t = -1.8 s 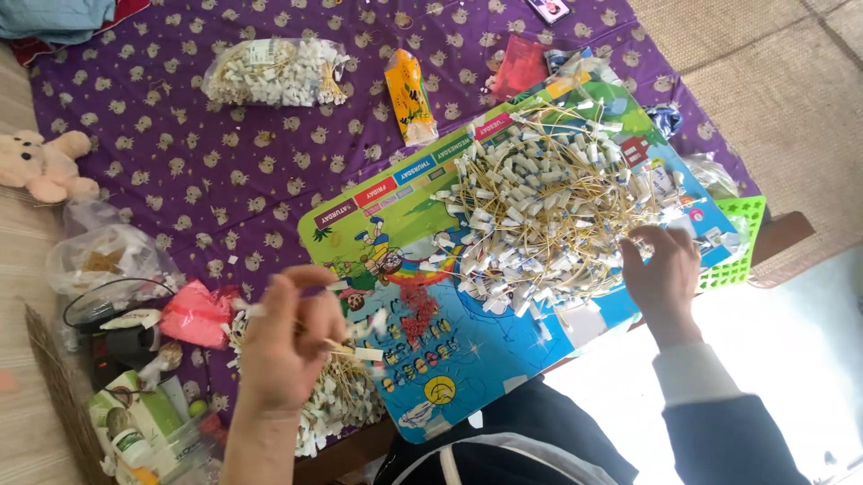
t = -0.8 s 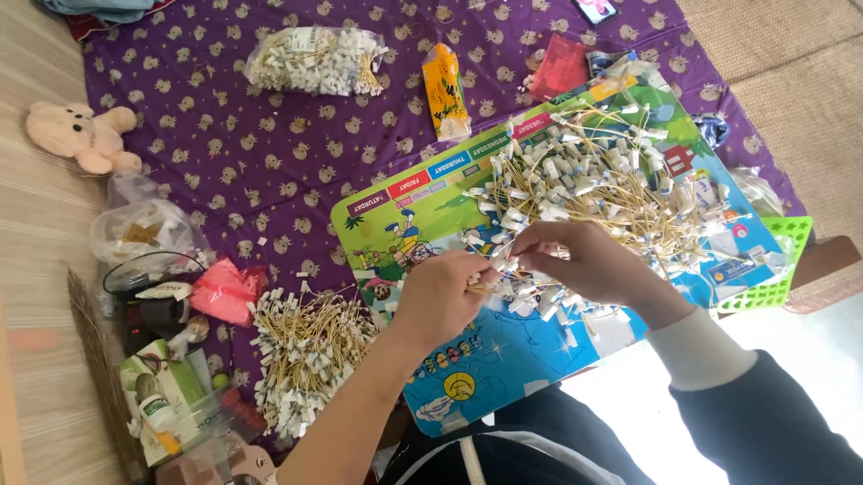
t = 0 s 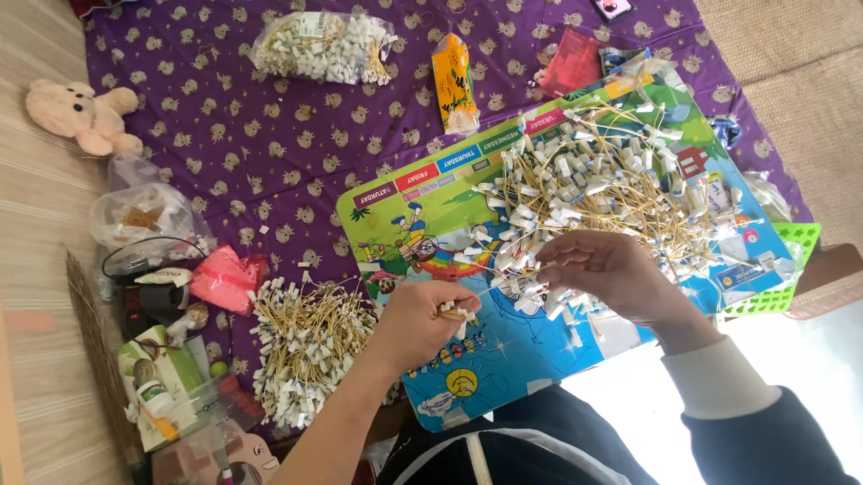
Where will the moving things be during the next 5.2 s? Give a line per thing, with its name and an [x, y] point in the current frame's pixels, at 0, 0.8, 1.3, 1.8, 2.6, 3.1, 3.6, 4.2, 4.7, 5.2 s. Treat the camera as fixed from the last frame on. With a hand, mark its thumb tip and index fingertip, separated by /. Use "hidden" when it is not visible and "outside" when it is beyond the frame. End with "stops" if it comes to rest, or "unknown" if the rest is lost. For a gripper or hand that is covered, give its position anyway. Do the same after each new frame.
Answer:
bundle of yellow wires with white connectors: [452, 313] [394, 267] [394, 268] [423, 285] [435, 304] [437, 289] [354, 285] [372, 264] [394, 258] [405, 265]
yellow wire with white connectors: [537, 269] [496, 308] [437, 287] [458, 268] [468, 291] [461, 296] hidden hidden hidden hidden
yellow wire with white connectors: hidden hidden hidden hidden hidden hidden hidden [658, 240] [562, 267] [444, 268]
left hand: [469, 300]/[480, 294] [415, 260]/[416, 256] [422, 258]/[428, 261] [457, 269]/[463, 260] [462, 282]/[470, 279] [466, 309]/[468, 283] [326, 231]/[372, 231] [398, 267]/[401, 262] [412, 253]/[416, 249] [432, 252]/[438, 256]
right hand: [551, 280]/[538, 259] [515, 298]/[511, 291] [442, 274]/[438, 274] [463, 257]/[455, 258] [476, 283]/[467, 282] [470, 293]/[461, 290] [664, 215]/[659, 198] [673, 232]/[662, 226] [575, 252]/[562, 253] [445, 258]/[443, 259]

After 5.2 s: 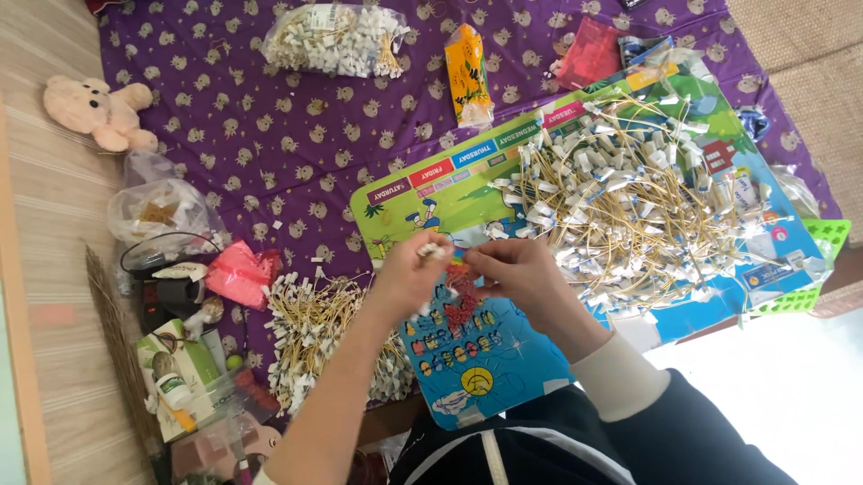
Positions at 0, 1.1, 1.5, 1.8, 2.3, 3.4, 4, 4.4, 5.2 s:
bundle of yellow wires with white connectors: [425, 263] [457, 295] [455, 307] [452, 277] [378, 276] [406, 257] [450, 269] [455, 292] [459, 310]
yellow wire with white connectors: [465, 267] [489, 283] [493, 285] [486, 284] hidden hidden hidden hidden hidden
yellow wire with white connectors: hidden hidden hidden hidden hidden [531, 242] [481, 277] [495, 280] [499, 295]
left hand: [452, 250]/[458, 254] [485, 270]/[493, 264] [491, 274]/[500, 265] [491, 293]/[492, 270] [338, 217]/[382, 220] [421, 259]/[428, 251] [479, 260]/[475, 261] [494, 277]/[500, 274] [494, 288]/[499, 287]
right hand: [467, 257]/[463, 258] [495, 271]/[485, 277] [498, 267]/[487, 274] [490, 282]/[481, 285] [572, 233]/[571, 228] [562, 233]/[553, 237] [483, 264]/[476, 273] [495, 277]/[488, 280] [502, 289]/[492, 292]

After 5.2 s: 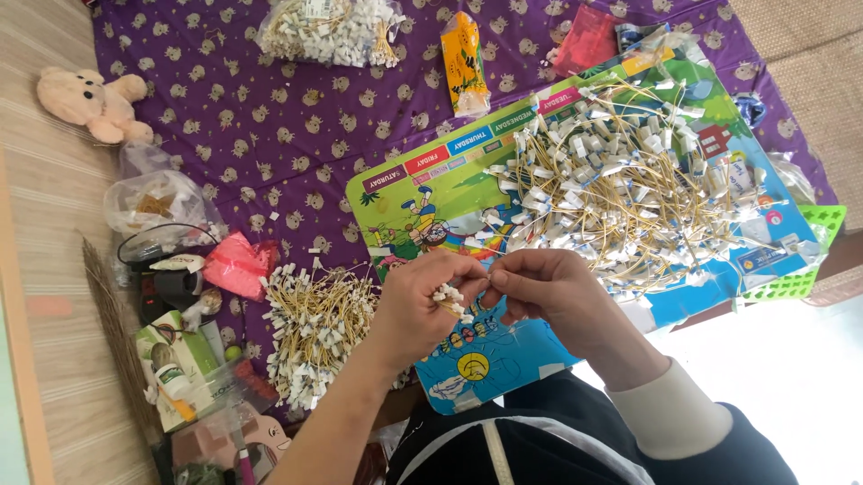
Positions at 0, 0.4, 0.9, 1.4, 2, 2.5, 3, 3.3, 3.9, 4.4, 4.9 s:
bundle of yellow wires with white connectors: [448, 299] [432, 289] [412, 282] [360, 263] [479, 243] [457, 314] [430, 272] [437, 262] [460, 300] [454, 301] [458, 323]
yellow wire with white connectors: hidden hidden hidden hidden [533, 267] [504, 299] [501, 329] [514, 303] [498, 299] [497, 297] [498, 306]
left hand: [482, 277]/[487, 276] [479, 281]/[486, 271] [436, 263]/[452, 249] [337, 211]/[368, 225] [516, 239]/[521, 248] [489, 327]/[485, 338] [473, 269]/[484, 268] [486, 265]/[487, 259] [497, 286]/[502, 285] [491, 289]/[495, 288] [497, 299]/[506, 295]
right hand: [491, 279]/[482, 282] [494, 277]/[485, 281] [574, 248]/[573, 244] [559, 239]/[568, 241] [512, 269]/[512, 267] [525, 281]/[513, 279] [514, 314]/[509, 317] [525, 286]/[518, 292] [498, 289]/[491, 298] [505, 298]/[502, 282] [504, 296]/[494, 303]

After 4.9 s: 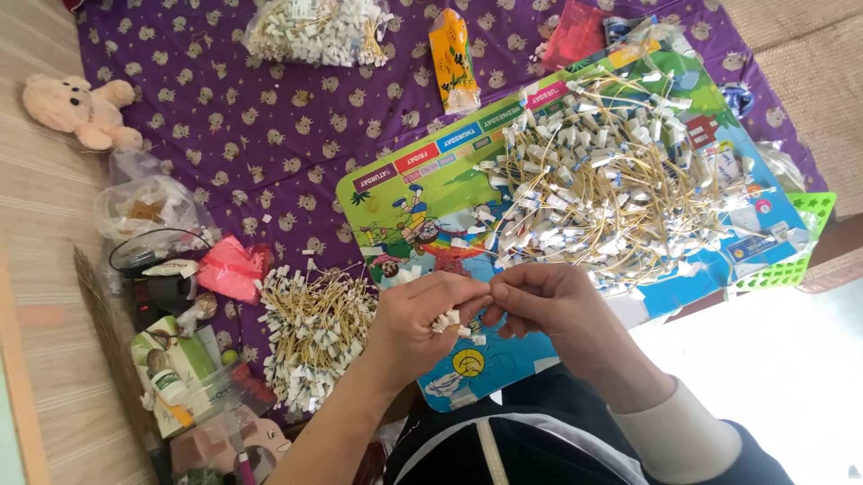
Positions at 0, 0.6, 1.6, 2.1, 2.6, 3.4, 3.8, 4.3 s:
bundle of yellow wires with white connectors: [446, 319] [408, 293] [399, 255] [430, 260] [424, 282] [425, 312] [426, 317] [428, 289]
yellow wire with white connectors: hidden hidden [516, 290] [456, 269] [469, 267] [467, 287] [473, 290] [457, 287]
left hand: [484, 294]/[494, 290] [445, 282]/[464, 256] [433, 253]/[434, 250] [453, 255]/[452, 252] [464, 261]/[474, 252] [457, 283]/[465, 274] [472, 285]/[476, 278] [459, 301]/[465, 262]
right hand: [493, 291]/[483, 298] [548, 191]/[541, 189] [542, 262]/[531, 253] [457, 254]/[450, 261] [469, 261]/[462, 266] [475, 278]/[464, 282] [476, 276]/[466, 281] [466, 287]/[456, 289]

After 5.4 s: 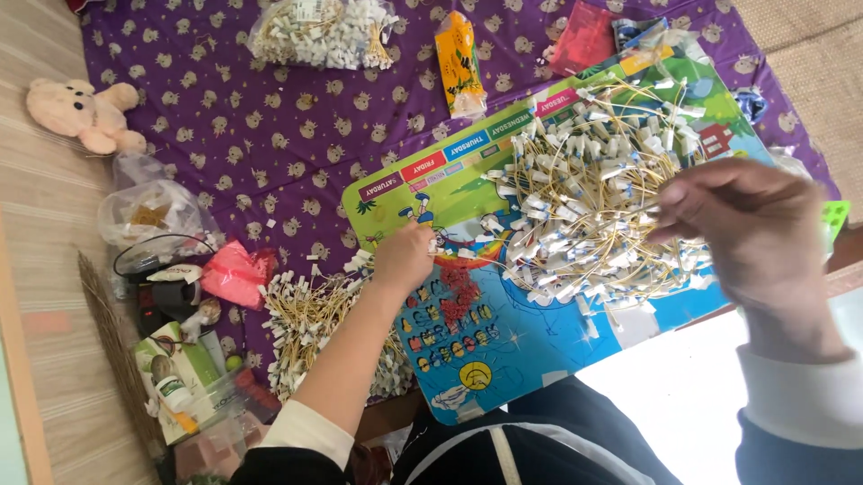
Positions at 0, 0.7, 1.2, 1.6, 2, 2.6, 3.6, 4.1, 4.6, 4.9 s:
bundle of yellow wires with white connectors: [394, 256] [444, 291] [433, 304] [445, 315] [446, 324] [447, 301] [413, 285] [474, 280] [478, 294] [465, 304]
yellow wire with white connectors: [654, 216] [485, 270] [490, 290] [485, 299] [490, 298] hidden hidden hidden hidden hidden
yellow wire with white connectors: hidden hidden hidden hidden hidden hidden [610, 264] [500, 277] [510, 275] [504, 288]
left hand: [411, 256]/[421, 259] [473, 262]/[482, 261] [479, 287]/[485, 275] [477, 295]/[486, 286] [485, 300]/[497, 293] [487, 315]/[496, 290] [445, 292]/[432, 286] [502, 276]/[497, 273] [508, 280]/[516, 267] [499, 289]/[510, 280]
right hand: [670, 193]/[668, 193] [484, 266]/[481, 267] [504, 284]/[485, 275] [492, 294]/[481, 297] [495, 296]/[483, 300] [516, 285]/[499, 288] [618, 245]/[613, 245] [503, 271]/[496, 270] [507, 268]/[499, 265] [507, 289]/[500, 291]

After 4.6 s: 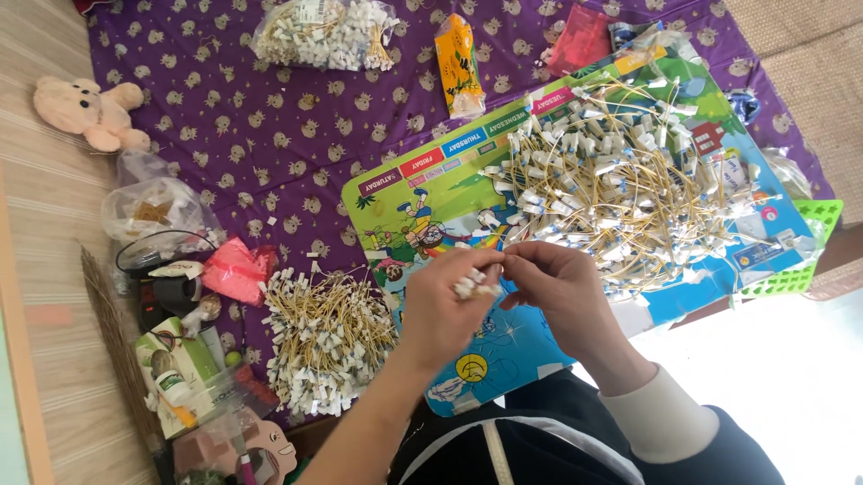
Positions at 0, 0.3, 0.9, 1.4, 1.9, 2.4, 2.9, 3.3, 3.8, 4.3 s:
bundle of yellow wires with white connectors: [469, 284] [456, 293] [449, 289] [450, 297] [454, 311] [454, 299] [327, 278] [349, 282] [404, 259] [396, 259]
yellow wire with white connectors: [502, 267] [496, 279] [490, 280] [494, 284] [503, 291] hidden hidden hidden hidden hidden
yellow wire with white connectors: hidden hidden hidden hidden hidden hidden hidden [638, 221] [538, 281] [500, 293]
left hand: [499, 271]/[507, 258] [490, 279]/[500, 270] [488, 279]/[495, 268] [487, 283]/[492, 274] [496, 293]/[504, 284] [469, 298]/[479, 277] [236, 229]/[265, 246] [346, 255]/[337, 278] [440, 261]/[437, 259] [437, 273]/[428, 259]
right hand: [498, 260]/[492, 258] [499, 280]/[492, 283] [493, 279]/[484, 281] [505, 283]/[495, 286] [506, 293]/[500, 297] [538, 281]/[528, 275] [665, 207]/[666, 203] [658, 222]/[650, 201] [553, 282]/[544, 268] [507, 288]/[504, 284]

